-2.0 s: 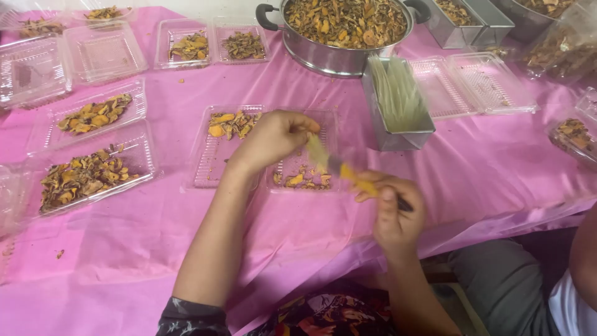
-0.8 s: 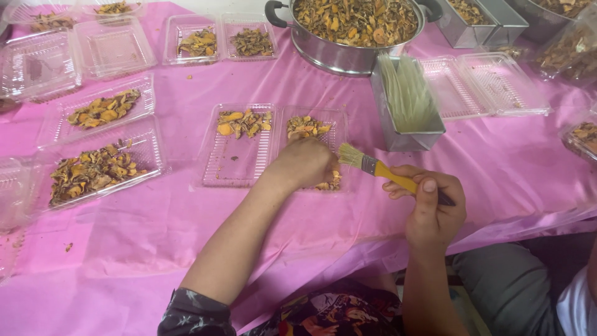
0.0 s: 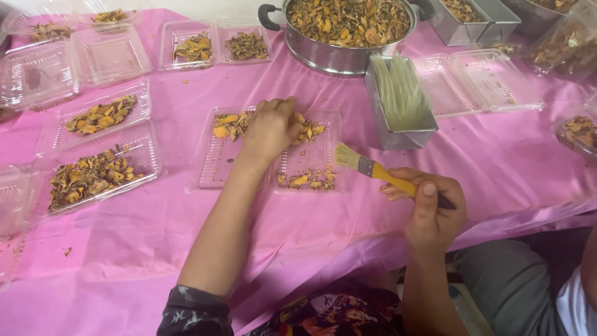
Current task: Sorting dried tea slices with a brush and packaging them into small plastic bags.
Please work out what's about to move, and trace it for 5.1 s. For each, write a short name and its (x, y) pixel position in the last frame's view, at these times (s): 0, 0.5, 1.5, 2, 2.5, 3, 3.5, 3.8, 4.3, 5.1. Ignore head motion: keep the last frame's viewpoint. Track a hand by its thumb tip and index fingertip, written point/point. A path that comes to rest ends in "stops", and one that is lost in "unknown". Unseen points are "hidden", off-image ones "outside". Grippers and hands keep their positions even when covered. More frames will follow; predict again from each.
yellow-handled brush: (390, 178) (395, 177) (387, 178) (397, 178) (371, 183) (396, 179) (395, 178) (394, 179) (376, 178) (398, 179)
dried orange tea slice: (311, 122) (292, 115) stops
dried orange tea slice: hidden hidden hidden (331, 176) (318, 147) hidden hidden hidden hidden hidden
left hand: (300, 127)/(295, 102) (310, 164)/(313, 162) (296, 127)/(301, 119) (329, 176)/(333, 172) (314, 152)/(318, 150) (301, 123)/(307, 114) (316, 187)/(316, 175) (318, 187)/(323, 184) (319, 150)/(333, 134) (332, 181)/(326, 168)
right hand: (434, 185)/(418, 185) (440, 184)/(424, 184) (427, 183)/(414, 184) (438, 183)/(425, 182) (404, 182)/(391, 184) (438, 182)/(423, 182) (435, 182)/(422, 183) (434, 181)/(421, 183) (415, 191)/(403, 190) (445, 188)/(428, 188)

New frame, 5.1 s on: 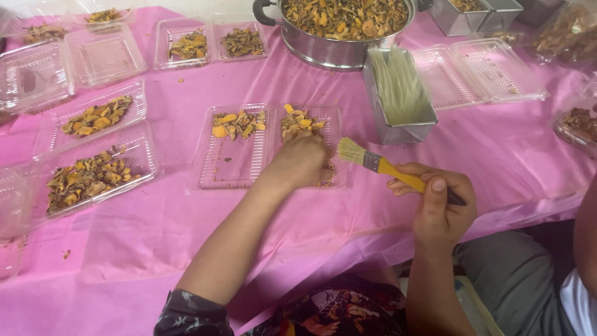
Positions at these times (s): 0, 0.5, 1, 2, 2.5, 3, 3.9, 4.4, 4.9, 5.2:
yellow-handled brush: (396, 172) (370, 166) (372, 176) (354, 176) (339, 192) (376, 181) (391, 180) (356, 177) (368, 173) (370, 180)
dried orange tea slice: hidden hidden hidden hidden hidden hidden hidden hidden (309, 162) (308, 146)
left hand: (331, 175)/(324, 162) (326, 130)/(333, 127) (304, 117)/(308, 107) (286, 178)/(280, 170) (300, 190)/(301, 182) (305, 193)/(311, 189) (317, 125)/(319, 121) (299, 190)/(296, 170) (306, 168)/(309, 167) (307, 150)/(312, 146)
right hand: (443, 180)/(426, 181) (401, 174)/(391, 175) (412, 176)/(396, 178) (370, 176)/(358, 179) (352, 179)/(337, 184) (409, 173)/(395, 179) (429, 178)/(413, 180) (370, 173)/(359, 176) (402, 176)/(384, 177) (407, 184)/(390, 185)

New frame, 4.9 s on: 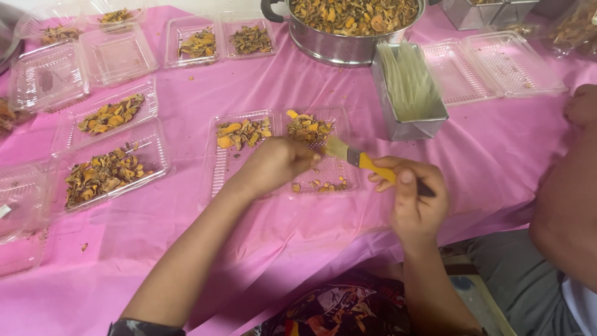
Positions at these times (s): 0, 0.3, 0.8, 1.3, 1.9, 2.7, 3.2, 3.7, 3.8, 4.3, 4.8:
yellow-handled brush: (375, 167) (377, 174) (390, 173) (369, 170) (355, 162) (331, 150) (353, 149) (351, 152) (349, 166) (355, 155) (337, 164)
dried orange tea slice: (316, 158) (315, 142) hidden hidden hidden hidden hidden hidden hidden hidden hidden
left hand: (313, 164)/(316, 163) (314, 146)/(319, 142) (321, 118)/(320, 114) (323, 187)/(330, 174) (306, 162)/(322, 153) (298, 151)/(312, 146) (298, 153)/(308, 148) (301, 154)/(309, 150) (303, 154)/(310, 150) (303, 158)/(309, 152) (303, 159)/(309, 152)
right hand: (409, 170)/(390, 171) (414, 178)/(397, 179) (421, 168)/(405, 174) (390, 161)/(377, 167) (345, 154)/(349, 157) (333, 149)/(326, 146) (354, 146)/(348, 147) (336, 148)/(340, 150) (342, 149)/(346, 151) (341, 144)/(347, 152) (311, 164)/(330, 158)

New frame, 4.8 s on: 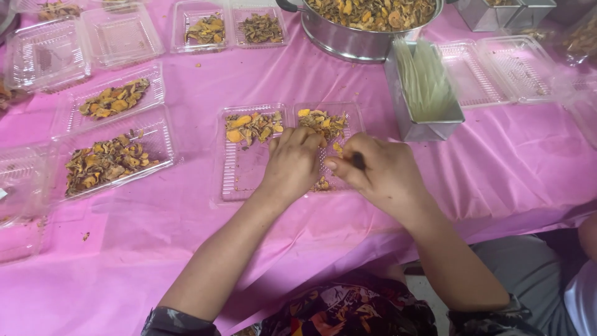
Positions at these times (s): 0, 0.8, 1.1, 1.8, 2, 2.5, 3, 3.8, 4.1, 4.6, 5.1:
yellow-handled brush: (354, 162) (350, 157) (363, 151) (464, 181) (462, 181) (414, 150) (444, 152) (382, 162) (389, 162) (378, 179) (403, 177)
left hand: (315, 154)/(321, 148) (316, 156)/(321, 149) (314, 155)/(320, 148) (333, 147)/(328, 150) (326, 154)/(327, 153) (336, 112)/(342, 114) (339, 113)/(335, 119) (310, 188)/(305, 176) (313, 187)/(309, 183) (325, 156)/(329, 144) (322, 152)/(329, 141)
right hand: (328, 161)/(347, 156) (322, 154)/(338, 155) (331, 141)/(353, 148) (519, 169)/(488, 164) (510, 168)/(485, 163) (462, 145)/(441, 153) (499, 146)/(470, 151) (396, 153)/(381, 152) (410, 153)/(393, 155) (400, 185)/(390, 198) (444, 188)/(426, 189)

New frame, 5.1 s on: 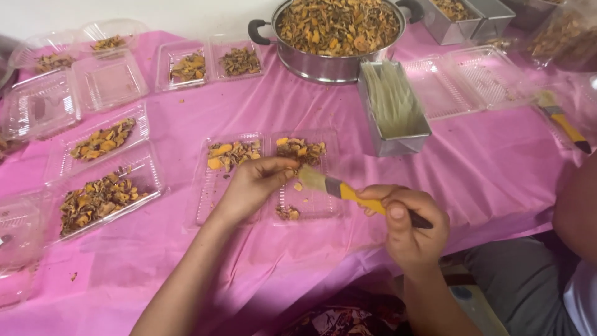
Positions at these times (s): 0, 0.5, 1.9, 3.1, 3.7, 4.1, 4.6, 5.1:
yellow-handled brush: (359, 196) (353, 208) (340, 203) (331, 185) (352, 197) (348, 221) (354, 213) (378, 195)
dried orange tea slice: hidden hidden hidden hidden (301, 195) (297, 173) (305, 165) hidden
left hand: (295, 175)/(301, 163) (299, 185)/(303, 170) (270, 231)/(276, 214) (284, 194)/(285, 192) (295, 198)/(295, 193) (296, 177)/(303, 172) (307, 168)/(311, 165) (310, 156)/(311, 155)
right hand: (394, 204)/(382, 206) (373, 209)/(358, 204) (353, 208)/(348, 211) (341, 193)/(337, 196) (376, 208)/(368, 209) (372, 229)/(366, 229) (380, 223)/(374, 222) (401, 198)/(390, 199)

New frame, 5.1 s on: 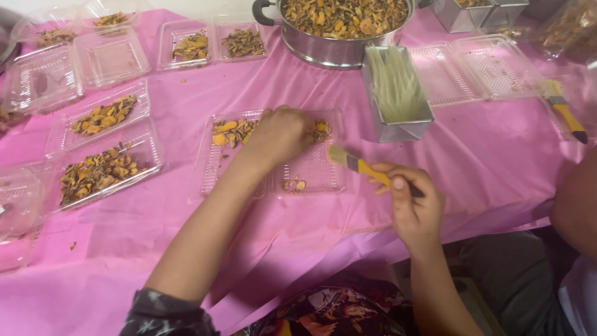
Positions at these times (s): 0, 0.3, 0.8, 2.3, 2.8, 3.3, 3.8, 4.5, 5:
yellow-handled brush: (373, 173) (345, 181) (344, 169) (338, 170) (350, 168) (347, 184) (366, 170) (346, 171) (358, 188)
dried orange tea slice: hidden hidden hidden hidden hidden (297, 186) (297, 186) (297, 165) (297, 148)
left hand: (308, 137)/(310, 136) (284, 187)/(280, 178) (305, 184)/(295, 170) (287, 172)/(289, 169) (297, 170)/(299, 171) (306, 145)/(309, 141) (312, 148)/(308, 144) (304, 175)/(305, 181) (298, 148)/(305, 141)
right hand: (395, 175)/(386, 177) (356, 182)/(353, 184) (366, 166)/(356, 169) (360, 171)/(352, 172) (375, 173)/(366, 174) (366, 192)/(361, 191) (384, 177)/(377, 176) (359, 180)/(353, 178) (395, 197)/(379, 195)

